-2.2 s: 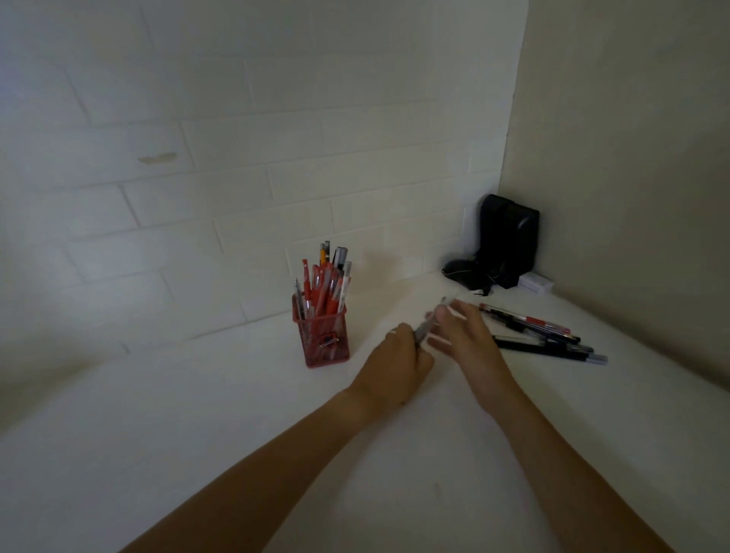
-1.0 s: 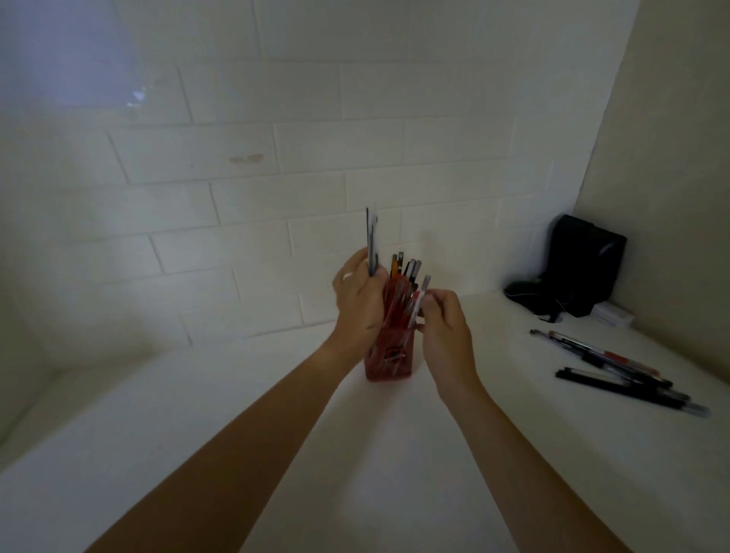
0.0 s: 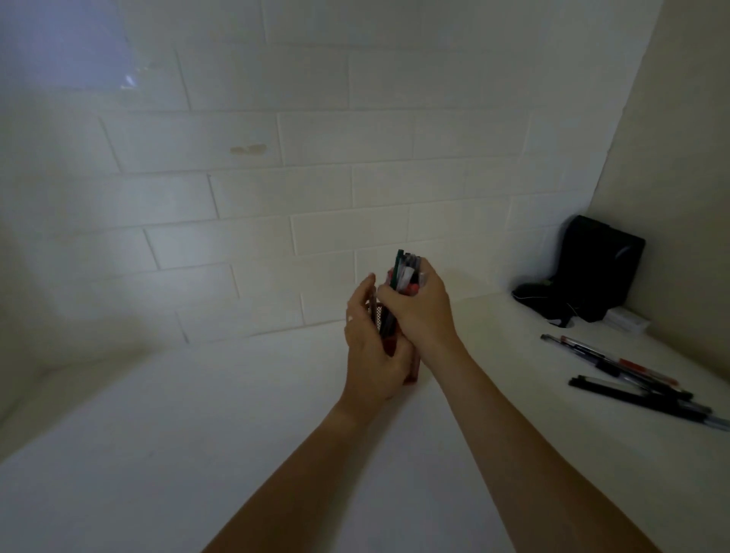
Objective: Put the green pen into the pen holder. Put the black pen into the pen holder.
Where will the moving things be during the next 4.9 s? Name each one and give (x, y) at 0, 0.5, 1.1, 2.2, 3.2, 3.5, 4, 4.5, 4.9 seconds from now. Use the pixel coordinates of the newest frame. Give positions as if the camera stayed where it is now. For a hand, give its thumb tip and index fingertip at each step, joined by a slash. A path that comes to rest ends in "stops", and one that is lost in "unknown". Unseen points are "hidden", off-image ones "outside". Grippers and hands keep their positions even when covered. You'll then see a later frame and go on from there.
bunch of black and red pens: (620, 367) (620, 367) (620, 367) (572, 379) (525, 387) (504, 369) (448, 388) (412, 284) (405, 285)
clear pen with black ends: hidden hidden hidden hidden hidden hidden hidden (493, 286) (426, 273)
bunch of long black pens: (646, 401) (646, 401) (646, 401) (659, 425) (614, 421) stops
left hand: (406, 327)/(370, 279) (407, 318)/(383, 268) (536, 406)/(553, 368) (495, 402)/(516, 374) (500, 395)/(487, 392) (474, 381)/(465, 378) (439, 401)/(431, 403) (419, 297)/(425, 291) (406, 304)/(398, 280)
right hand: (379, 287)/(392, 275) (381, 297)/(411, 265) (592, 379)/(618, 360) (562, 385)/(576, 383) (508, 396)/(516, 381) (511, 375)/(528, 364) (478, 398)/(485, 358) (463, 263)/(446, 262) (389, 258)/(399, 271)

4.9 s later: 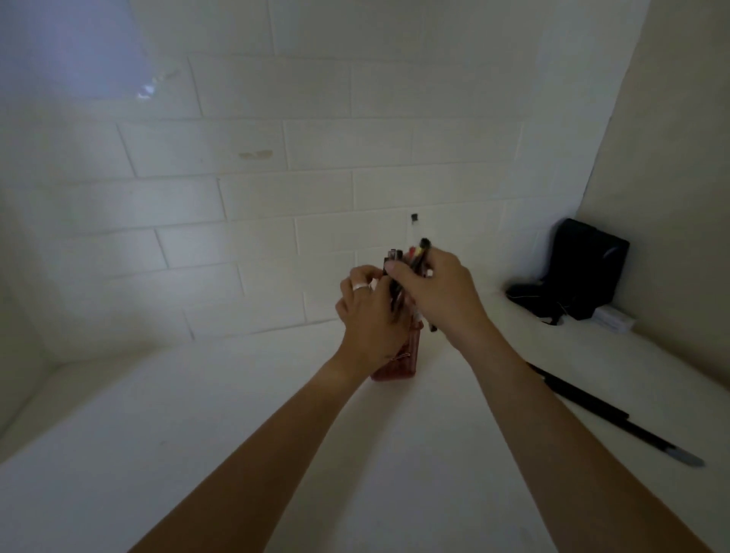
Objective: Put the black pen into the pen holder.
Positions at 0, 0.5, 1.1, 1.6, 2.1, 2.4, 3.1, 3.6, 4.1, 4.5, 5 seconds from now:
bunch of black and red pens: (404, 283) (396, 291) (378, 293) (383, 290) (390, 292) (383, 298) (383, 307) (383, 307) (383, 307) (383, 307) hidden
clear pen with black ends: (423, 271) (447, 257) (424, 302) hidden hidden hidden hidden hidden hidden hidden hidden
bunch of long black pens: (599, 408) (599, 408) (599, 408) (599, 408) (599, 408) (599, 408) (604, 409) (585, 411) (567, 375) (503, 289) (418, 263)
left hand: (405, 301)/(397, 279) (398, 300)/(363, 266) (388, 312)/(384, 293) (426, 315)/(381, 274) (421, 300)/(372, 255) (415, 307)/(375, 263) (432, 365)/(379, 312) (451, 400)/(469, 377) (449, 398)/(467, 383) (472, 342)/(479, 340) (395, 313)/(400, 305)
right hand: (389, 258)/(398, 270) (451, 250)/(432, 251) (456, 298)/(452, 291) (406, 284)/(410, 267) (382, 268)/(415, 240) (384, 276)/(392, 270) (558, 385)/(562, 373) (535, 392)/(540, 386) (531, 366)/(533, 366) (471, 263)/(465, 278) (412, 248)/(399, 236)

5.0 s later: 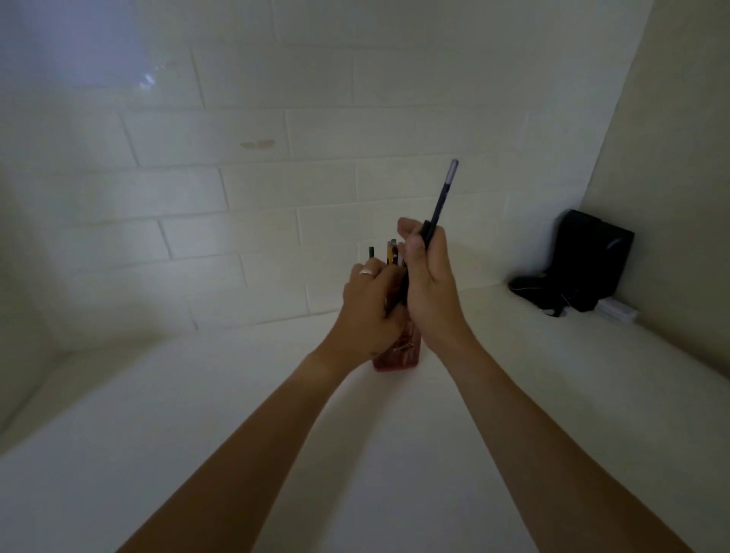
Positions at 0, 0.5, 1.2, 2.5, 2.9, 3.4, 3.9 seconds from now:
bunch of long black pens: (420, 249) (408, 236) (396, 261) (400, 281) (398, 271) (389, 284) (394, 284)
left hand: (397, 303)/(402, 295) (401, 284)/(403, 267) (392, 302)/(388, 295) (432, 319)/(373, 250) (405, 283)/(390, 276) (408, 300)/(391, 282) (412, 301)/(397, 282)
right hand: (414, 237)/(401, 225) (423, 213)/(407, 205) (412, 251)/(405, 248) (423, 245)/(426, 217) (383, 267)/(435, 226) (366, 290)/(396, 258) (378, 287)/(391, 278)

